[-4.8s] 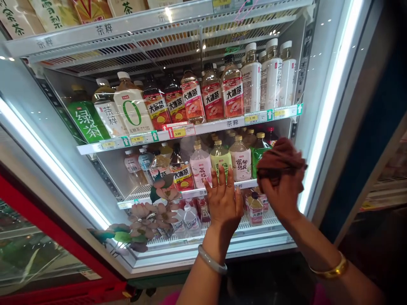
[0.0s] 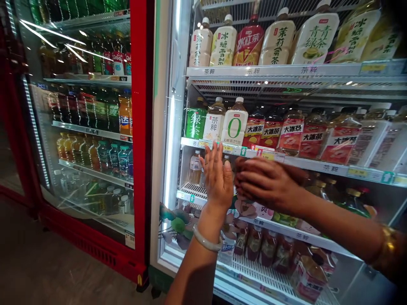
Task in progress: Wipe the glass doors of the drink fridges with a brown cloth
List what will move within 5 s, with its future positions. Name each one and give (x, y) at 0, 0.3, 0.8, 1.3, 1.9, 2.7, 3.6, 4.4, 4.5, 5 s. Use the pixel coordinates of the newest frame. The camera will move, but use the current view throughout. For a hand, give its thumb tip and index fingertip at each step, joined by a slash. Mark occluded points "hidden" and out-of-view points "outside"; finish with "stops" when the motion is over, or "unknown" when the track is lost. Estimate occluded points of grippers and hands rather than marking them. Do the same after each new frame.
brown cloth: (267, 175) (271, 141) (303, 154) (329, 169) (364, 187) outside outside outside outside outside
left hand: (226, 166)/(222, 144) (241, 169)/(232, 144) (269, 182)/(254, 148) (298, 192)/(278, 155) (334, 205)/(311, 164) (376, 225)/(353, 179) (385, 230)/(377, 188) (384, 254)/(374, 209) (378, 258)/(369, 214) (369, 277)/(356, 233)
right hand: (247, 189)/(237, 185) (245, 164)/(238, 156) (275, 172)/(271, 165) unknown

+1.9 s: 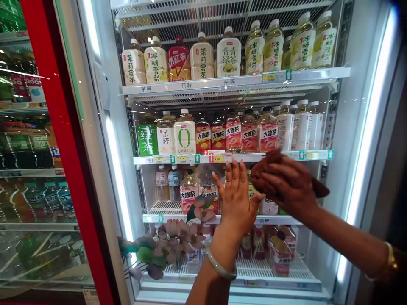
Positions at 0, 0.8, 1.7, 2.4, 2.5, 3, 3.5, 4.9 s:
brown cloth: (280, 172) (305, 160) (315, 181) (355, 189) (351, 204) (350, 220) (341, 237) outside
left hand: (262, 193)/(241, 163) (293, 200)/(271, 168) (302, 201)/(287, 171) (308, 220)/(293, 187) (306, 224)/(292, 191) (306, 242)/(292, 209) (340, 257)/(331, 241) outside
right hand: (262, 182)/(261, 174) (292, 175)/(291, 166) (301, 192)/(300, 182) (336, 200)/(351, 183) (333, 215)/(349, 198) (339, 227)/(346, 214) (332, 239)/(345, 238) unknown

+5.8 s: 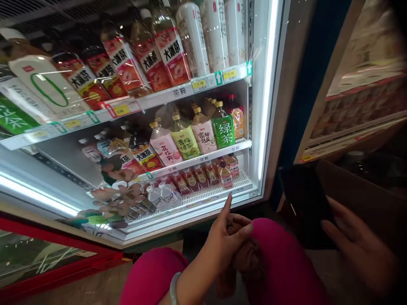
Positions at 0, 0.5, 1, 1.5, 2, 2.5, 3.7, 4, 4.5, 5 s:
brown cloth: (245, 252) (191, 291) (199, 269) (202, 266) (200, 276) (199, 277) (195, 275) (195, 276) (198, 279) (200, 280)
black smartphone: (240, 212) (192, 224) (189, 207) (185, 205) (180, 213) (177, 214) (175, 211) (177, 210) (194, 210) (198, 212)
left hand: (252, 223)/(230, 194) (188, 224)/(199, 195) (213, 242)/(211, 205) (212, 230)/(209, 209) (210, 237)/(209, 212) (209, 239)/(209, 215) (202, 237)/(202, 211) (202, 238)/(203, 209) (210, 243)/(211, 214) (213, 247)/(214, 219)

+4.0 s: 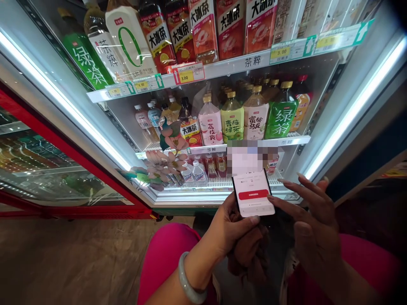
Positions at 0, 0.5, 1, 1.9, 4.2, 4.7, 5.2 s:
brown cloth: (249, 252) (252, 256) (254, 258) (253, 256) (250, 230) (312, 205) (337, 134)
black smartphone: (251, 183) (260, 188) (263, 192) (262, 191) (336, 233) hidden hidden
left hand: (263, 219)/(254, 192) (272, 226)/(263, 200) (275, 232)/(266, 205) (275, 230)/(265, 203) (253, 205)/(240, 198) (329, 187)/(309, 171) (282, 157)/(276, 128)
right hand: (298, 220)/(276, 200) (279, 196)/(267, 181) (273, 198)/(262, 188) (279, 189)/(264, 186) unknown

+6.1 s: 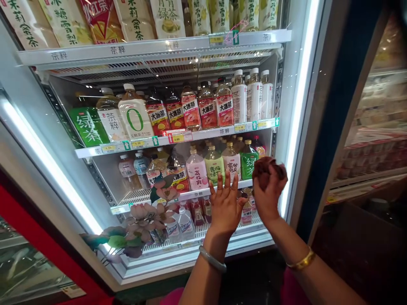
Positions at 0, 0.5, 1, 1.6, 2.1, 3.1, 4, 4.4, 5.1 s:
brown cloth: (268, 172) (251, 173) (241, 176) (229, 184) (228, 191) hidden (225, 200) (213, 195) (191, 180)
left hand: (241, 197)/(235, 176) (238, 200)/(229, 178) (235, 200)/(225, 178) (229, 204)/(217, 181) (222, 208)/(209, 184) (216, 208)/(204, 185) (213, 205)/(221, 198) (198, 196)/(208, 192) (172, 205)/(162, 187)
right hand: (255, 183)/(264, 168) (244, 183)/(246, 169) (236, 190)/(234, 177) (228, 200)/(227, 185) (225, 205)/(225, 191) unknown

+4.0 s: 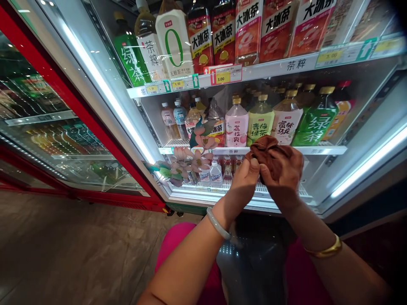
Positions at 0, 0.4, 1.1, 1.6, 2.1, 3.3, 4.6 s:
brown cloth: (270, 158) (255, 149) (231, 130) (207, 123) (164, 104) (121, 75) (228, 94)
left hand: (255, 159)/(263, 156) (241, 145)/(249, 145) (210, 150)/(201, 130) (190, 142)/(173, 121) (161, 133)/(141, 115) (139, 116)/(133, 100) (205, 105)/(185, 77)
right hand: (262, 164)/(273, 150) (251, 161)/(246, 154) (229, 149)/(228, 149) (206, 140)/(208, 139) (170, 121)/(166, 118) (134, 98)/(134, 91) (237, 109)/(235, 108)

